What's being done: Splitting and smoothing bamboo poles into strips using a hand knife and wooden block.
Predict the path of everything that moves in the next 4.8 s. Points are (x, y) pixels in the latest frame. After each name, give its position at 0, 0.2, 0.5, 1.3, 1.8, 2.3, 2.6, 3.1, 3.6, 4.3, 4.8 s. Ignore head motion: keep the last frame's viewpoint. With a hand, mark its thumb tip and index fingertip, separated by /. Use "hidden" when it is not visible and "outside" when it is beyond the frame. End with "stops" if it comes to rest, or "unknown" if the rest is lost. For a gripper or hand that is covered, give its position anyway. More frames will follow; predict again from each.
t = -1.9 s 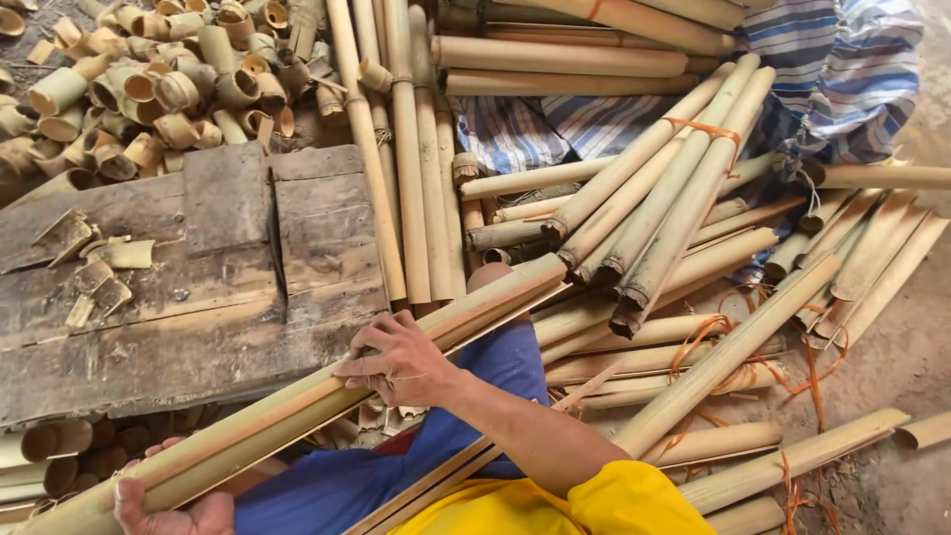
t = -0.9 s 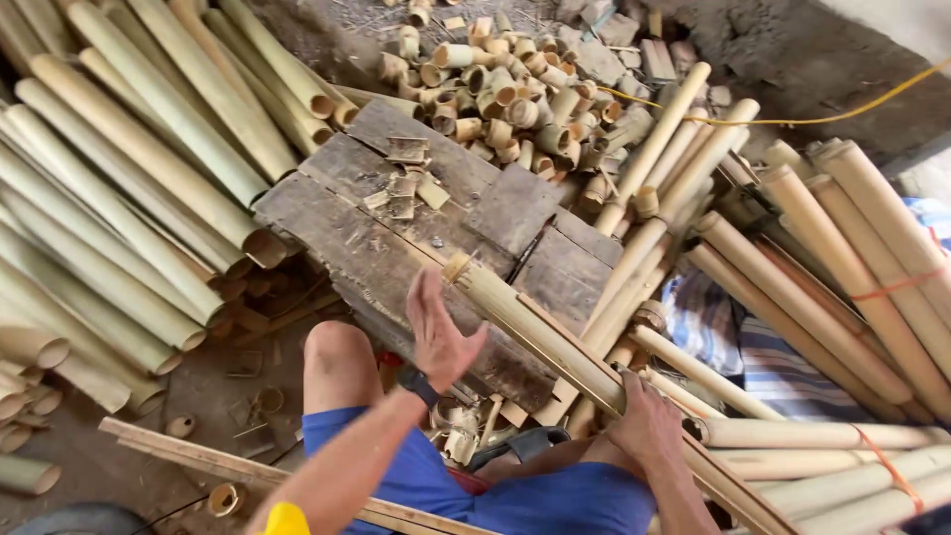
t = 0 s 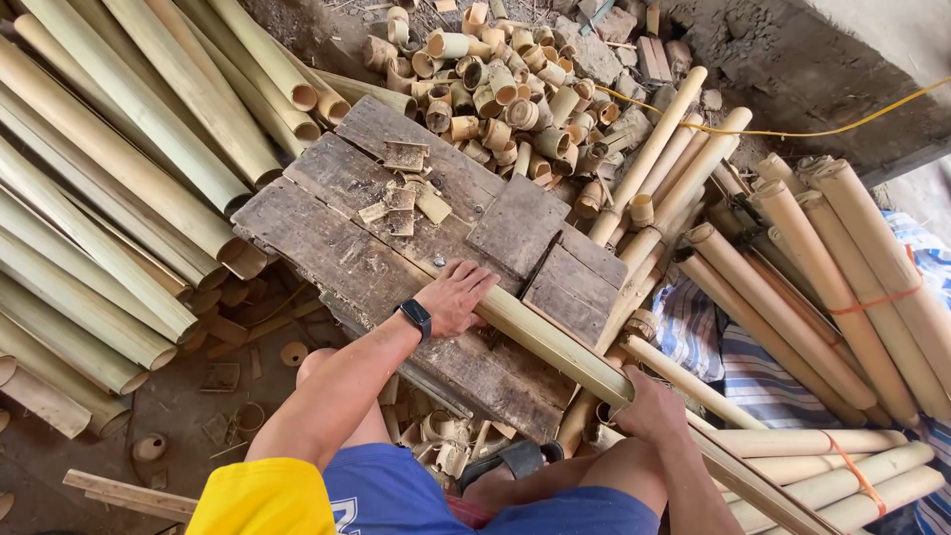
cracked greenish bamboo tube: (624, 392) (624, 392) (635, 388) (634, 390) (633, 384) (636, 379) (639, 384) (647, 403) (643, 422) (661, 534) outside
thin bamboo measuring stick: (669, 413) (668, 414) (702, 408) (678, 405) (680, 407) (655, 386) (654, 386) (654, 382) (649, 397) (662, 497) outside
left hand: (479, 322)/(494, 273) (507, 317)/(495, 275) (503, 266)/(489, 270) (504, 258)/(486, 271) (498, 265)/(490, 264) (515, 270)/(499, 256) (512, 254)/(497, 259) (505, 243)/(485, 258) (494, 241)/(465, 263) (487, 266)/(496, 171) (497, 501)/(554, 478)
right hand: (618, 411)/(626, 370) (614, 415)/(634, 375) (611, 403)/(654, 370) (606, 416)/(637, 368) (621, 399)/(640, 367) (623, 391)/(662, 402) (623, 388)/(659, 401) (626, 382)/(654, 401) (622, 398)/(641, 413) (651, 510)/(651, 501) outside

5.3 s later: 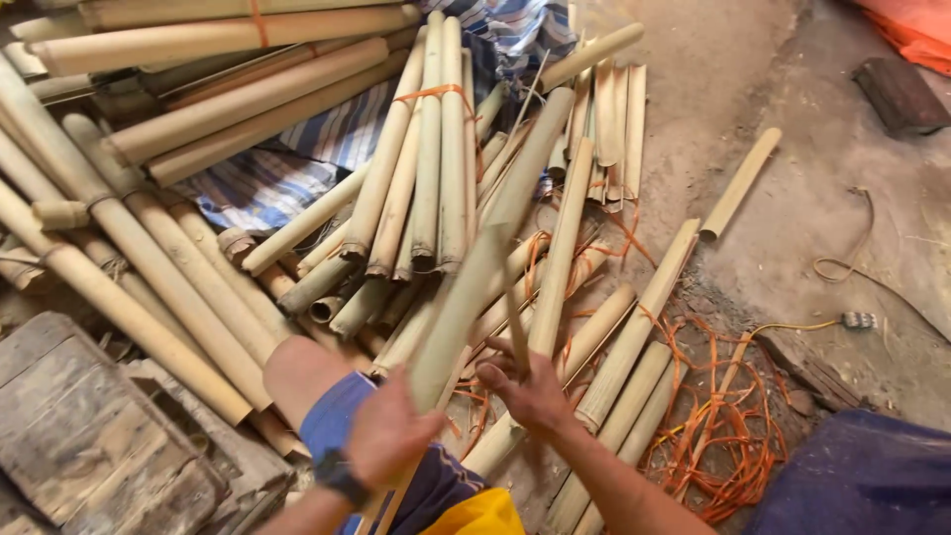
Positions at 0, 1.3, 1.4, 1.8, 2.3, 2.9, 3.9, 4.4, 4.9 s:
thin bamboo measuring stick: (517, 327) (524, 322) (523, 331) (527, 360) (514, 363) (482, 370) outside (207, 467) (183, 379)
long pale bamboo tube: (562, 253) (559, 212) (556, 227) (504, 261) (504, 261) (504, 261) (504, 261) (504, 261) hidden
split tan bamboo tube: (565, 369) (565, 369) (565, 369) (551, 356) (592, 355) (247, 349) (202, 522) (301, 416) (295, 293)
right hand: (481, 373)/(486, 352) (511, 353)/(540, 357) (506, 355)/(529, 364) (504, 357)/(533, 375) (582, 353)/(571, 357) (510, 402)/(463, 368) outside (171, 501)/(100, 483) (187, 418)/(158, 390)

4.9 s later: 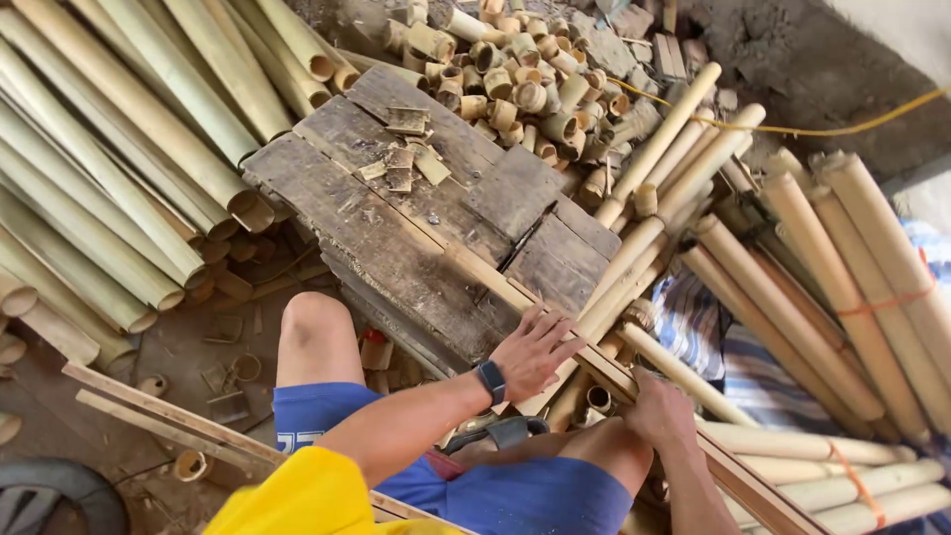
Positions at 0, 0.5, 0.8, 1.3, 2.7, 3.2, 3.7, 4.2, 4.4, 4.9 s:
thin bamboo measuring stick: (654, 404) (647, 398) (643, 387) (629, 364) (637, 384) (645, 385) (630, 360) (619, 325) (626, 332) (647, 358)
split tan bamboo tube: (624, 383) (607, 379) (606, 372) (595, 349) (579, 355) (583, 358) (585, 343) (596, 349) stops
left hand: (559, 377)/(583, 340) (558, 353)/(578, 337) (555, 349)/(574, 338) (556, 342)/(579, 328) (563, 370)/(569, 319) (562, 366)/(540, 340) (545, 325)/(546, 323) (559, 321)/(566, 297) (555, 360)/(558, 302) (554, 364)/(557, 305)
right hand: (623, 408)/(634, 381) (624, 412)/(636, 390) (622, 407)/(655, 385) (662, 441)/(719, 434) (672, 463)/(712, 437) (668, 452)/(704, 432) (684, 451)/(704, 427) (685, 438)/(711, 418) (684, 433)/(713, 421) (697, 444)/(683, 423)

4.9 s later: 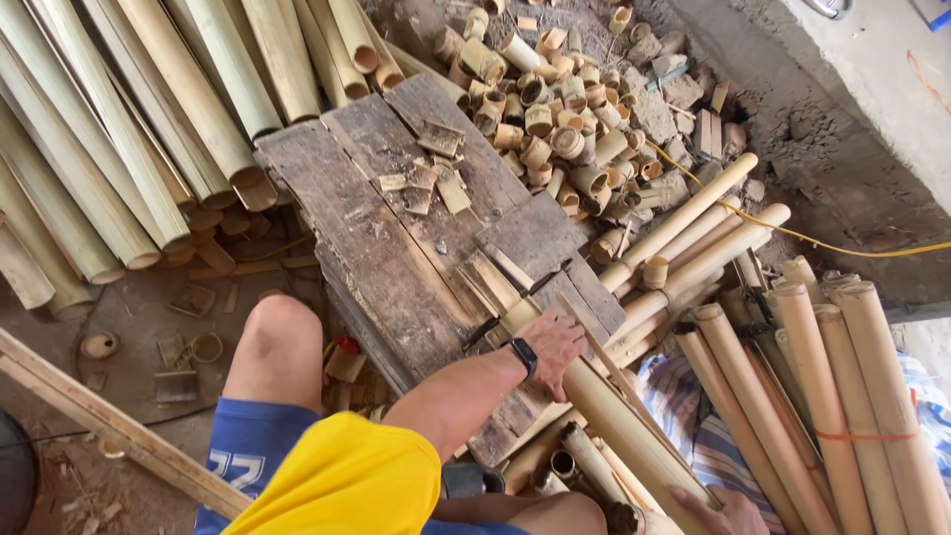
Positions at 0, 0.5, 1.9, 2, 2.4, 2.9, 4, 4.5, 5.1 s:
thin bamboo measuring stick: (646, 416) (654, 421) hidden hidden (717, 351) (691, 445) (557, 407) (560, 404) (632, 467)
split tan bamboo tube: (597, 401) (606, 410) (713, 265) (559, 188) (270, 167) (499, 329) (502, 370) (500, 370) (606, 449)
left hand: (561, 405)/(573, 346) (567, 420)/(570, 351) (585, 400)/(568, 330) (527, 330)/(507, 274) (197, 109)/(239, 87) (382, 246)/(407, 225) (417, 281)/(423, 277) (417, 277)/(425, 277) (526, 318)/(507, 327)
right hand: (686, 515)/(674, 490) (678, 489)/(692, 498) unknown

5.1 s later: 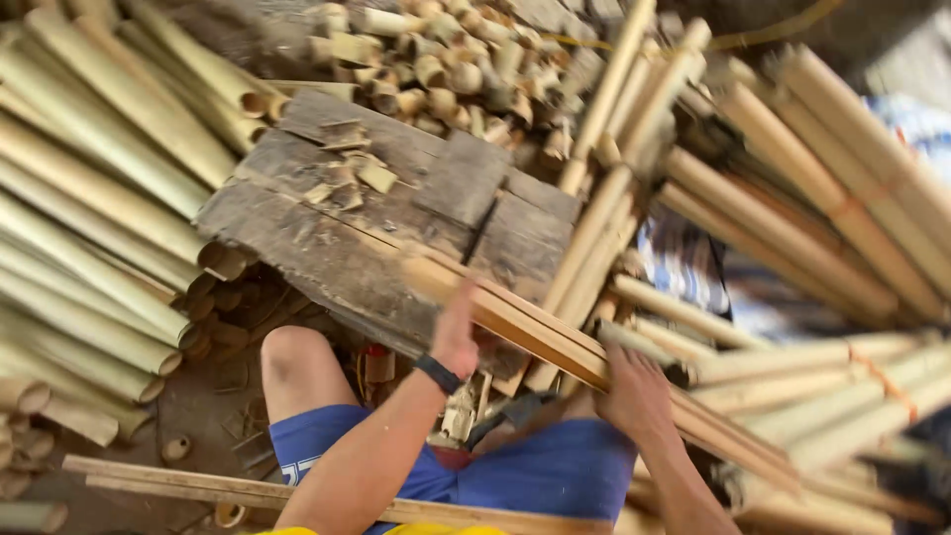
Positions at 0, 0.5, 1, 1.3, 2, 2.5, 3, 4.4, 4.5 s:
thin bamboo measuring stick: (624, 374) (617, 354) (624, 358) (639, 365) (642, 361) (612, 342) (616, 361) hidden hidden
split tan bamboo tube: (594, 369) (583, 351) (583, 351) (586, 355) (584, 359) (566, 356) (569, 353) (547, 368) (555, 366)
left hand: (471, 280)/(467, 293) (518, 339)/(547, 307) (517, 338)/(545, 304) (520, 331)/(540, 302) (539, 367)/(536, 310) (544, 369)/(548, 317) (527, 359)/(526, 318) (514, 366)/(492, 332) (508, 385)/(487, 341)
right hand: (596, 390)/(609, 335) (615, 392)/(625, 346) (622, 392)/(633, 349) (612, 394)/(643, 368) (619, 400)/(663, 376) (615, 404)/(635, 374) (626, 388)/(631, 389) unknown

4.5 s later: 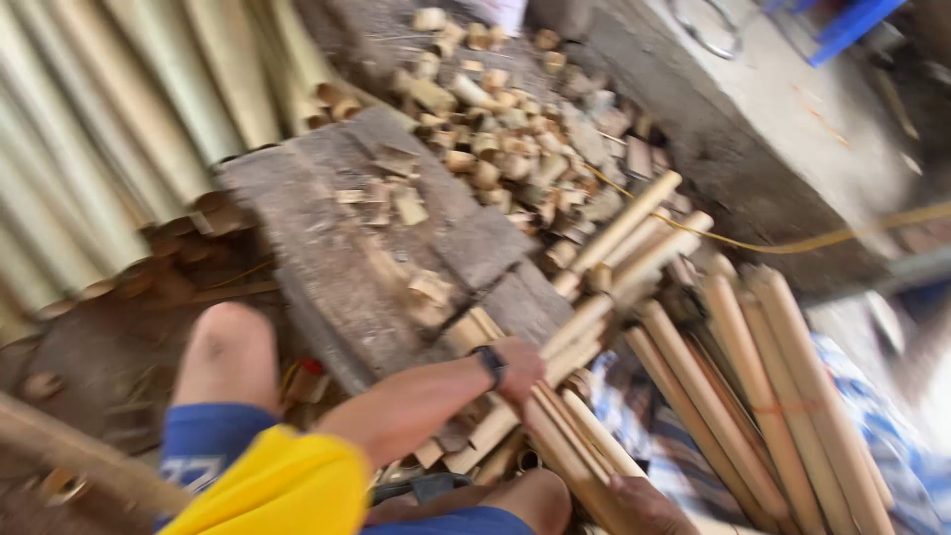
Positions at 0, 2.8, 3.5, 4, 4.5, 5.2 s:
thin bamboo measuring stick: hidden outside outside outside (648, 522) (506, 415)
wide pale green bamboo tube: hidden outside outside outside (512, 389) (477, 382)
right hand: outside/(614, 517) outside outside outside (626, 510)/(628, 485) (521, 426)/(519, 404)

